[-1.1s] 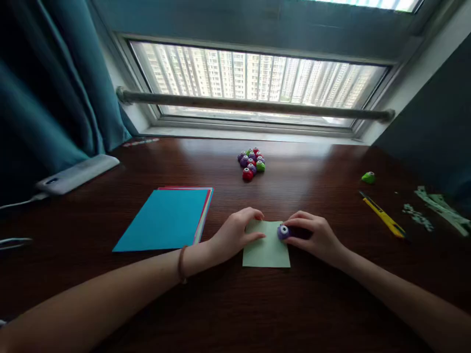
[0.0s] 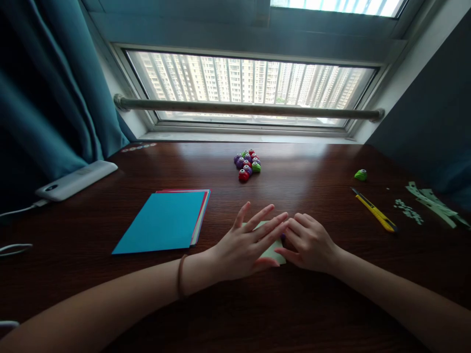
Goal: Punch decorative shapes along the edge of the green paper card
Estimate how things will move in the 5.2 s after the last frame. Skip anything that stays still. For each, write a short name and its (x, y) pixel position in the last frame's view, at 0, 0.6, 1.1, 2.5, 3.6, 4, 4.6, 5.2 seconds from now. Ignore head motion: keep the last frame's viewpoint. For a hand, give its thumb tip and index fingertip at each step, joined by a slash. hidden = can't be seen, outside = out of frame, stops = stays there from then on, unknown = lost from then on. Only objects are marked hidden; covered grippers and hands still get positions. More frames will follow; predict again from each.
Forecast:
light green paper card: (271, 246) (255, 230) (255, 231) (266, 249) (263, 240) stops
purple craft punch: (284, 238) hidden hidden hidden (336, 169) stops
left hand: (279, 262)/(288, 225) (292, 262)/(289, 226) (288, 260)/(287, 227) (283, 257)/(279, 216) (268, 229)/(259, 221) (269, 226)/(261, 221) stops
right hand: (278, 251)/(282, 233) (292, 243)/(289, 243) unknown

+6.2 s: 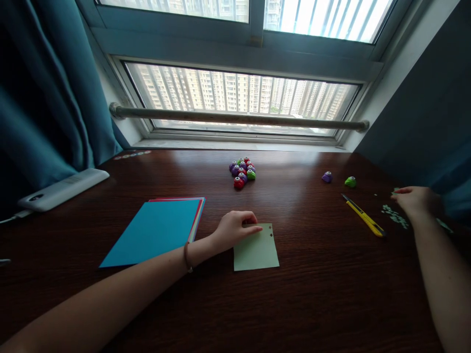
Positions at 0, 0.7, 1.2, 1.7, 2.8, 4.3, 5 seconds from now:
light green paper card: (256, 248) (257, 248) (257, 247) (256, 248) (255, 238) (263, 218) (263, 218)
red craft punch: (238, 183) (238, 183) (238, 183) (238, 183) (279, 220) (287, 212) (288, 213)
left hand: (262, 228)/(255, 228) (262, 227)/(255, 228) (261, 225)/(256, 228) (258, 223)/(256, 227) (256, 214)/(255, 220) (257, 213)/(252, 211) (256, 213)/(253, 211)

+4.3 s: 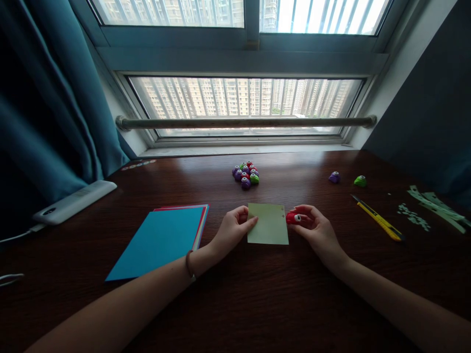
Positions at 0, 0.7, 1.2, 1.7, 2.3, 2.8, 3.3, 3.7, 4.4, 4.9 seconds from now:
light green paper card: (268, 225) (267, 225) (268, 224) (267, 223) (268, 224) (269, 227) (269, 232) stops
red craft punch: (294, 218) (294, 218) (293, 218) (292, 221) (290, 224) (288, 226) (287, 228) (287, 230) stops
left hand: (261, 220)/(256, 218) (260, 220)/(257, 218) (262, 220)/(258, 218) (261, 219)/(257, 217) (262, 220)/(258, 218) (263, 221)/(260, 220) (258, 228)/(251, 233) stops
right hand: (290, 224)/(296, 210) (290, 225)/(295, 212) (289, 225)/(294, 211) (289, 227)/(294, 211) (288, 229)/(290, 212) (287, 231)/(288, 215) (286, 234)/(286, 217) (287, 235)/(284, 216) (289, 238)/(284, 214) (290, 239)/(285, 215)

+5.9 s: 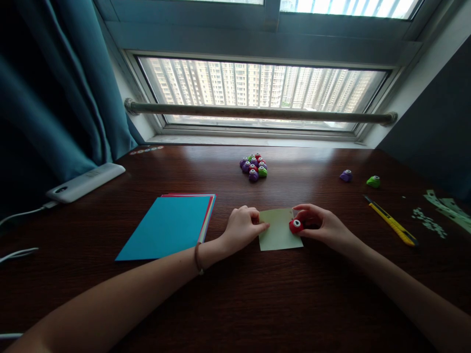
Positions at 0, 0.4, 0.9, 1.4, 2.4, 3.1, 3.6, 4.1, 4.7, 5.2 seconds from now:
light green paper card: (279, 229) (280, 231) (279, 230) (279, 230) (280, 232) (281, 231) (268, 219) stops
left hand: (267, 224)/(260, 229) (268, 225)/(259, 229) (271, 225)/(264, 207) (274, 236)/(273, 211) (276, 239)/(276, 217) (276, 236)/(276, 214) (281, 242)/(287, 214) (302, 245)/(309, 210) (308, 241)/(310, 220) (305, 238)/(310, 224)
right hand: (298, 233)/(294, 210) (298, 233)/(292, 211) (298, 235)/(292, 211) (300, 235)/(295, 209) (299, 235)/(294, 212) (298, 235)/(293, 212) (309, 220)/(303, 203) unknown

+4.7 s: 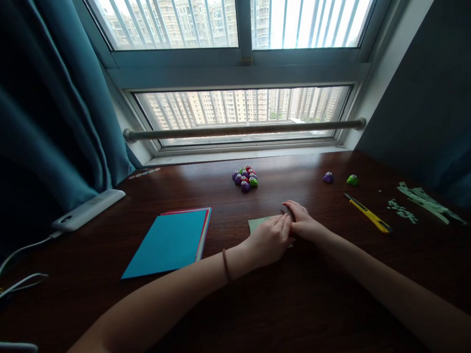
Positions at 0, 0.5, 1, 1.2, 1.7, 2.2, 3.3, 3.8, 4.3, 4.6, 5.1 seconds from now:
light green paper card: (261, 225) (261, 225) (261, 225) (261, 225) (275, 242) (276, 239) (286, 237) (264, 241) (247, 231) (246, 254) (233, 296)
red craft punch: hidden hidden hidden hidden (286, 228) (283, 220) (305, 193) (306, 193) (332, 187) (332, 189) (331, 191)
left hand: (294, 239)/(294, 220) (291, 236)/(295, 224) (291, 235)/(295, 230) (293, 234)/(293, 228) (288, 236)/(288, 214) (287, 229)/(283, 207) (285, 231)/(286, 212) (271, 222)/(274, 214) (263, 205)/(262, 216) (275, 227)/(273, 234) (264, 248)/(282, 276)
right hand: (287, 221)/(282, 205) (287, 222)/(280, 207) (288, 225)/(281, 211) (286, 224)/(282, 211) (285, 213)/(283, 207) (288, 228)/(282, 213) (313, 186)/(304, 190) (313, 185)/(305, 191) (325, 187)/(330, 185) (329, 191)/(334, 189) (328, 192)/(337, 185)

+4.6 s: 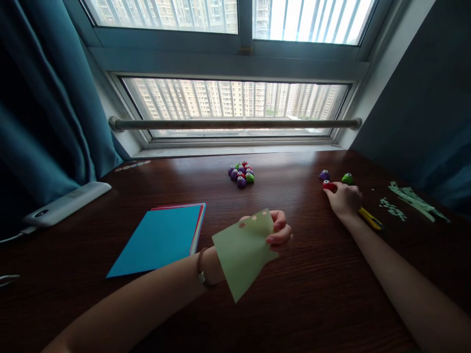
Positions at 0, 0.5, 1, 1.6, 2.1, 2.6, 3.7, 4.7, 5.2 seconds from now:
light green paper card: (244, 251) (232, 298) (231, 299) (243, 239) (258, 236) stops
tiny green heart cutout: (280, 228) (280, 228) (280, 228) (280, 227) (279, 219) (282, 225) (287, 235) hidden hidden
left hand: (277, 223)/(273, 231) (270, 247)/(286, 276) (279, 248)/(289, 277) (247, 214)/(250, 214) (264, 222)/(263, 215) (285, 232)/(284, 235) (286, 239)/(292, 252) (269, 279)/(267, 268) (261, 281)/(260, 257)
right hand: (325, 189)/(330, 187) (325, 190)/(334, 183) (321, 189)/(320, 185) (280, 226)/(280, 226) (279, 221)/(282, 222) (283, 225)/(284, 225) (295, 227)/(288, 231) unknown

